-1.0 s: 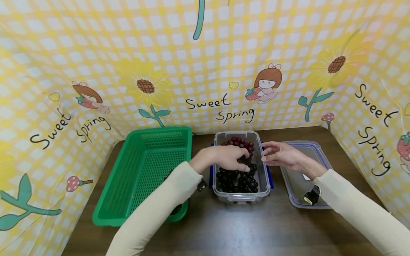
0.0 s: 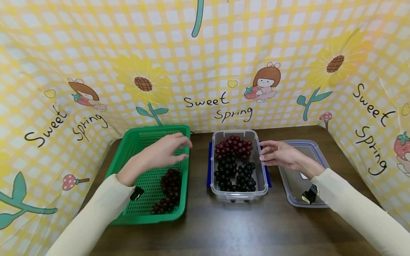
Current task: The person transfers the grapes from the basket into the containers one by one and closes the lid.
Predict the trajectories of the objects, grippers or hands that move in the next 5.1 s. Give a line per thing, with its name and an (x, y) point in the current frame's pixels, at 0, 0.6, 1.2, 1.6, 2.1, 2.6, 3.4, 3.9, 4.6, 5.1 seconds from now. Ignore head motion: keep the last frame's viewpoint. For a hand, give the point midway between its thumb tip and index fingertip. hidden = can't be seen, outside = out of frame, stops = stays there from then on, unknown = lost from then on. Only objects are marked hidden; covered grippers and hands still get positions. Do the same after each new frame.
bunch of dark red grapes: (169, 191) (169, 191) (171, 192) (171, 193) (172, 194) (171, 193) (169, 190) (167, 180) (166, 167) (181, 158)
left hand: (185, 153) (173, 180) (174, 189) (174, 191) (175, 191) (173, 190) (170, 186) (166, 179) (166, 167) (181, 157)

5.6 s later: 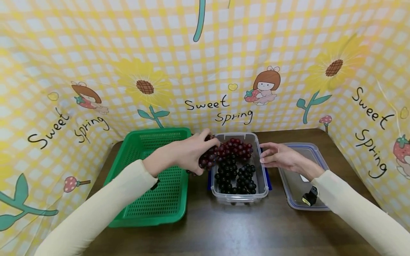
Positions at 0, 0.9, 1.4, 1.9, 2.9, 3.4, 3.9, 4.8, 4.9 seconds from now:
bunch of dark red grapes: (208, 156) (247, 164) (248, 168) (250, 169) (248, 170) (244, 168) stops
left hand: (205, 158) (243, 168) (246, 170) (249, 170) (249, 170) (247, 164) (249, 147) (283, 149) (287, 149)
right hand: (252, 152) (252, 152) (252, 152) (253, 152) (252, 151) (252, 151) (254, 151) (288, 140) (290, 140)

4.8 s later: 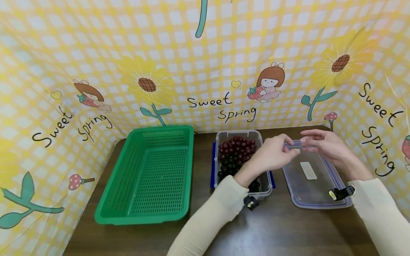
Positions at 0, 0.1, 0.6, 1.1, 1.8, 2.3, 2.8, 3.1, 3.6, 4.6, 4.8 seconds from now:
clear plastic lid with blue seal: (309, 172) (309, 172) (309, 172) (309, 172) (312, 172) (316, 174) (321, 171) (319, 161) (305, 151) (271, 138) (263, 137)
left hand: (287, 147) (291, 147) (304, 158) (298, 172) (282, 168) (286, 176) (293, 169) (288, 158) (269, 141) (235, 123) (228, 123)
right hand: (292, 137) (295, 138) (313, 145) (319, 153) (324, 160) (329, 163) (334, 159) (331, 152) (321, 143) (292, 131) (285, 129)

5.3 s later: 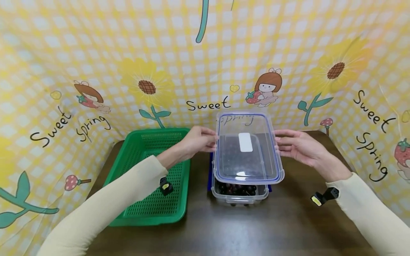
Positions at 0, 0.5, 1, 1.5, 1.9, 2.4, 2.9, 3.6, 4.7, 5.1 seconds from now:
clear plastic lid with blue seal: (246, 145) (239, 152) (236, 147) (236, 130) (237, 123) (240, 122) (243, 140) (238, 152) (239, 162) (240, 164)
left hand: (211, 135) (205, 144) (203, 139) (200, 126) (199, 126) (198, 127) (204, 140) (206, 145) (209, 158) (209, 159)
right hand: (266, 136) (257, 143) (256, 141) (258, 131) (258, 129) (258, 131) (261, 132) (253, 145) (252, 155) (252, 157)

